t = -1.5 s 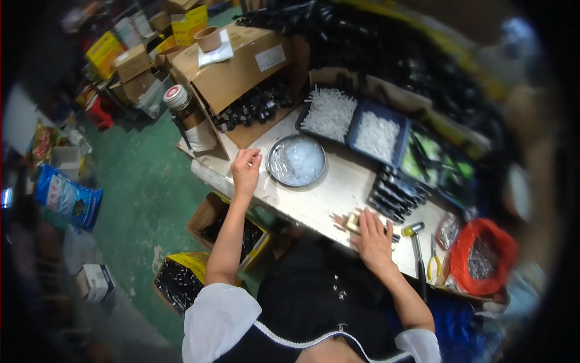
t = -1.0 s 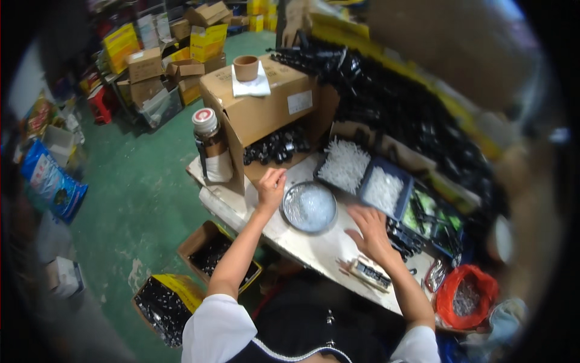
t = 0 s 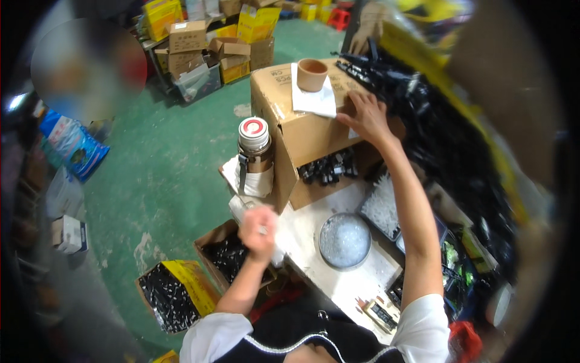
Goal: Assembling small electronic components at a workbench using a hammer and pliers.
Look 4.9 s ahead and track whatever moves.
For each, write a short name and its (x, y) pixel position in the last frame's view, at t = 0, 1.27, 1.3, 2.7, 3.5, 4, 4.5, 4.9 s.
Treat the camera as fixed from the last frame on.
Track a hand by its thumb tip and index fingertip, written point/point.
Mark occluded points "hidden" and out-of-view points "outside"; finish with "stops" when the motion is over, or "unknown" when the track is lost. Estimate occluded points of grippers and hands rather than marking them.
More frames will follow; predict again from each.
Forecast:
glass tea bottle with red and white lid: (256, 157) (242, 115) (244, 109) (260, 51) (269, 63) (238, 128) (244, 147) (242, 151)
small brown clay cup: (312, 74) (312, 74) (312, 74) (312, 74) (312, 74) (311, 74) (313, 75) (335, 106)
white paper napkin: (314, 100) (314, 100) (314, 100) (314, 100) (314, 100) (306, 87) (308, 87) (322, 126)
left hand: (277, 213)/(271, 206) (246, 148)/(222, 120) (245, 141)/(223, 111) (236, 62)/(258, 33) (250, 94)/(244, 54) (250, 150)/(224, 123) (257, 163)/(233, 146) (259, 166)/(231, 152)
right hand: (339, 117)/(351, 94) (334, 120)/(345, 98) (334, 120)/(345, 98) (336, 121)/(344, 100) (322, 115)/(337, 91) (302, 101)/(323, 68) (303, 100)/(318, 66) (329, 139)/(333, 85)

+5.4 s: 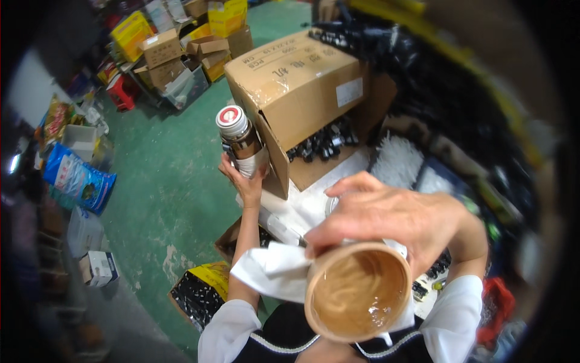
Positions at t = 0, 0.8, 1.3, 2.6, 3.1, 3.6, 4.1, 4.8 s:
small brown clay cup: (358, 290) (361, 320) (368, 315) (381, 335) (377, 319) (331, 114) (284, 42) (275, 54)
white paper napkin: (272, 270) (280, 294) (287, 288) (301, 303) (298, 291) (322, 158) (282, 51) (282, 72)
left hand: (265, 163)/(222, 154) (251, 168)/(223, 163) (244, 168)/(220, 163) (236, 165)/(222, 161) (238, 165)/(224, 161) (235, 171)/(222, 166) (241, 168)/(226, 162) (238, 172)/(223, 167)
right hand: (372, 310)/(310, 230) (373, 323)/(315, 280) (384, 321)/(328, 273) (375, 327)/(349, 307) (390, 321)/(345, 282) (346, 166)/(320, 83) (281, 64)/(289, 37) (295, 69)/(297, 43)

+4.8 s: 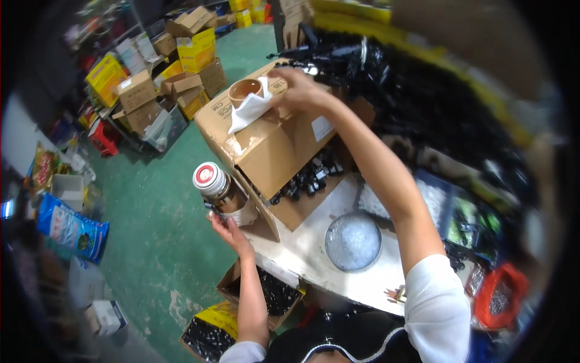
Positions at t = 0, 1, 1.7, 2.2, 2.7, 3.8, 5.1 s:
left hand: (229, 218)/(213, 213) (224, 219)/(211, 211) (217, 214)/(204, 210) (219, 237)/(205, 232) (382, 266)/(385, 260) (309, 200)/(308, 188) (295, 235)/(295, 229)
right hand: (269, 106)/(268, 76) (389, 43)/(383, 31) (466, 94)/(468, 77) (460, 246)/(464, 229) (419, 304)/(421, 294) unknown

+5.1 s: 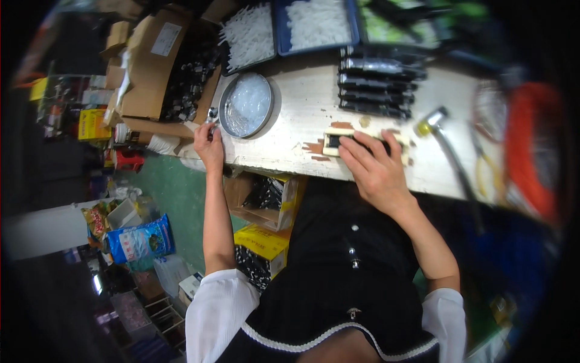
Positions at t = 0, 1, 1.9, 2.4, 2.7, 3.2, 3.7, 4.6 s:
small silver motor: (210, 134) (260, 135) (340, 140) (337, 142) (337, 142) (337, 142) (337, 142) hidden
left hand: (218, 130)/(213, 125) (267, 140)/(261, 128) (338, 137)/(336, 135) (336, 27)/(323, 20) (330, 28)/(323, 22) (325, 24)/(328, 18) (319, 82)/(332, 81) (337, 146)/(348, 142)
right hand: (361, 165)/(348, 152) (362, 162)/(359, 144) (360, 159)/(361, 148) (358, 161)/(360, 152) (424, 143)/(427, 133) (484, 87)/(483, 85) (497, 108)/(495, 105) (366, 159)/(367, 150)

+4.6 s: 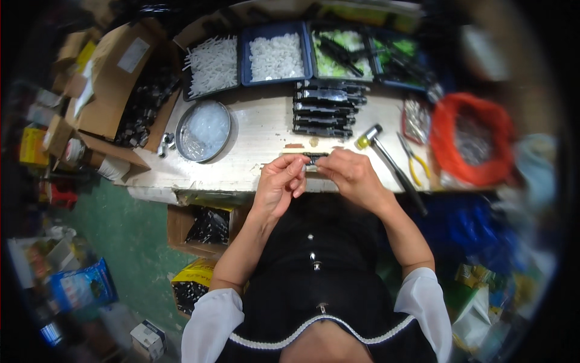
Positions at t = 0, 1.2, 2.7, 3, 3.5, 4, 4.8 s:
small white plastic gear: (304, 167) (313, 173) (314, 159) (305, 160) hidden hidden hidden
left hand: (296, 162)/(304, 158) (312, 176)/(310, 159) (300, 161)/(300, 143) (298, 158)/(298, 145) (305, 155)/(303, 144) (320, 67)/(323, 65) (335, 114)/(338, 110)
right hand: (321, 169)/(322, 162) (317, 167)/(317, 167) (317, 160)/(319, 158) (311, 158)/(313, 156) (338, 148)/(337, 140) (414, 125)/(413, 123) (384, 126)/(382, 126)

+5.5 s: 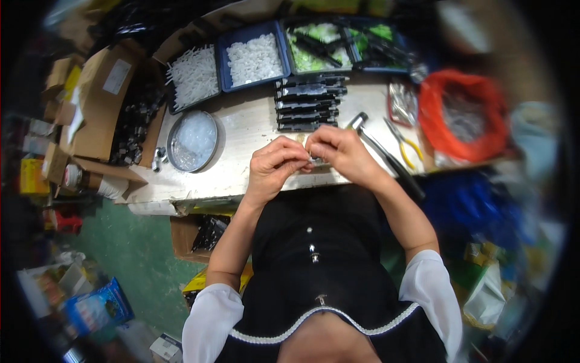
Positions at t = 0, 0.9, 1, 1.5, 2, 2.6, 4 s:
pale green plastic gear: (309, 159) (298, 156) (297, 155) hidden hidden hidden hidden
left hand: (306, 161)/(308, 156) (299, 165)/(297, 150) (299, 164)/(297, 150) (331, 138)/(328, 131) (373, 61)/(376, 62) (370, 63)/(371, 61) (331, 150)/(335, 138)
right hand: (310, 149)/(310, 149) (311, 159)/(308, 155) (311, 159)/(307, 155) (371, 132)/(383, 132) (407, 116)/(406, 113) (397, 108)/(398, 104) (345, 131)/(343, 131)

